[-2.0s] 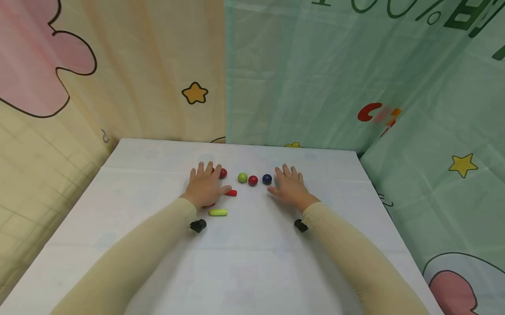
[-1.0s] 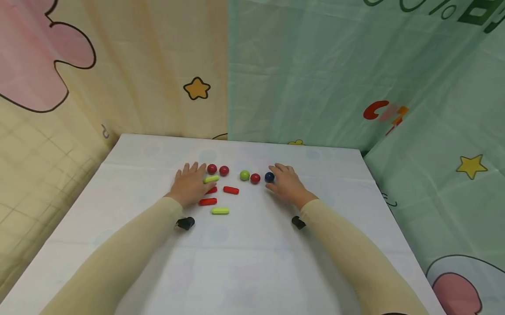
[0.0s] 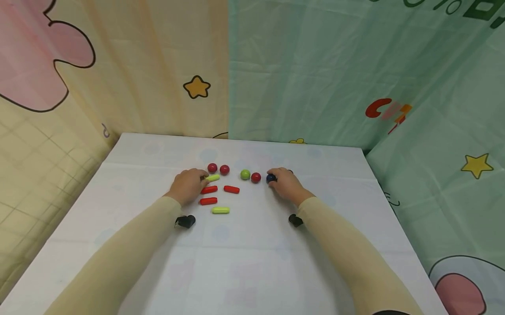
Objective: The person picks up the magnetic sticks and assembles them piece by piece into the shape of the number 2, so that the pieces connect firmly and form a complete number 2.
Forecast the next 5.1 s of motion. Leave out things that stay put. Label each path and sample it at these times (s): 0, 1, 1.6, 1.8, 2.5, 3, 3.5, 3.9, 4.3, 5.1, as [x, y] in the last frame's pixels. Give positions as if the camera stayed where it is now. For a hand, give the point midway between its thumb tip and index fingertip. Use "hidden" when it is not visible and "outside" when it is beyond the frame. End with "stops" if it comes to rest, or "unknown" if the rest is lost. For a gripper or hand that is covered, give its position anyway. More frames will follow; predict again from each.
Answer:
yellow-green magnetic stick: [212, 178] [217, 180] [235, 183] [239, 185] [252, 187] [257, 186] [261, 186] stops
left hand: [205, 181] [210, 182] [228, 186] [232, 187] [246, 188] [251, 188] [255, 188] [254, 187] [249, 181] [219, 166]
right hand: [267, 178] [271, 185] [270, 185] [270, 185] [269, 186] [269, 187] [268, 187] [269, 187] stops

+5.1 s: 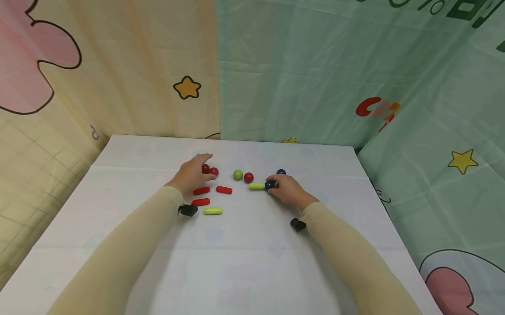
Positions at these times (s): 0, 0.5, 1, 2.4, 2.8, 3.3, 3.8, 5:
red magnetic ball: [205, 169] [205, 169] [205, 169] [202, 168] [217, 175] [232, 185] [240, 187] [244, 187]
left hand: [211, 167] [205, 170] [204, 171] [201, 169] [216, 177] [231, 186] [240, 189] [243, 189]

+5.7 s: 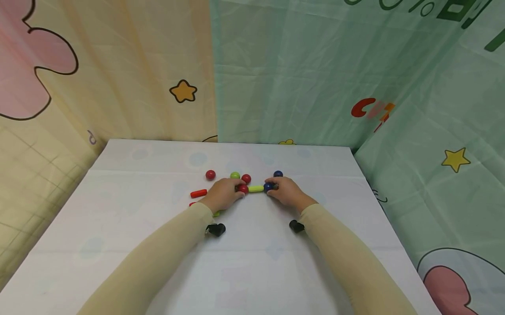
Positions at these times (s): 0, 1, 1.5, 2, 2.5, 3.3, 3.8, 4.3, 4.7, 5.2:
red magnetic stick: [222, 192] [222, 192] [222, 192] [222, 192] [223, 192] [225, 193] [233, 196] [243, 198] [253, 201] [257, 199]
left hand: [243, 191] [238, 190] [220, 191] [218, 194] [219, 194] [222, 195] [230, 199] [241, 199] [251, 203] [256, 201]

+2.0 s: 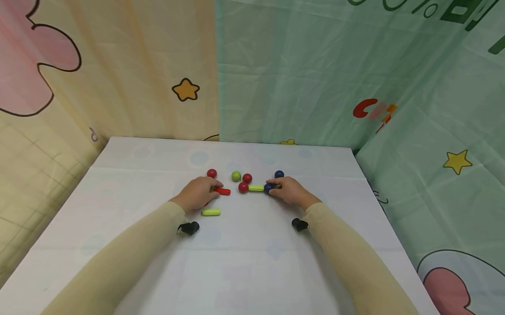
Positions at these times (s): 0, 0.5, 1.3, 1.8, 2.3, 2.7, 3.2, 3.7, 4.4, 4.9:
red magnetic stick: [223, 191] [224, 191] [226, 192] [234, 195] [244, 197] [254, 200] [258, 199] [260, 197] [262, 197] [265, 199]
left hand: [219, 193] [220, 193] [223, 194] [231, 199] [242, 199] [252, 203] [257, 201] [259, 197] [262, 198] [263, 200]

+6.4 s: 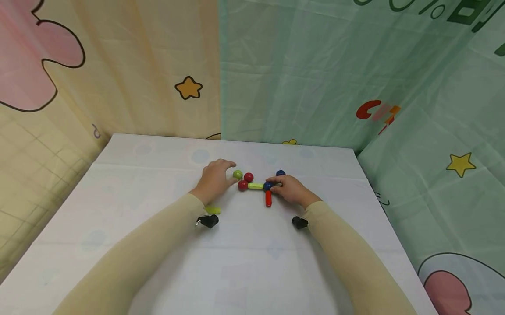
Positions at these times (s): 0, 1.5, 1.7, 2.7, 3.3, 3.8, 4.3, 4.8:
red magnetic ball: hidden [212, 171] [213, 171] [213, 172] [220, 182] [242, 202] [255, 210] [259, 210]
left hand: [235, 174] [212, 172] [212, 172] [212, 173] [220, 183] [243, 204] [256, 212] [260, 212]

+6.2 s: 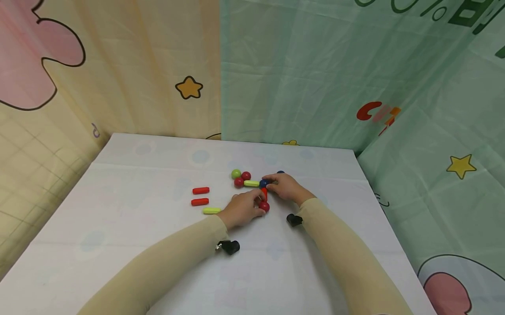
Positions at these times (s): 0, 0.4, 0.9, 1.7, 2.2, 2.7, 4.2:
left hand: [264, 209] [263, 209] [263, 209] [263, 208] [263, 207] [262, 206] [202, 183]
right hand: [263, 183] [263, 183] [263, 183] [263, 182] [262, 181] [265, 183] [262, 205]

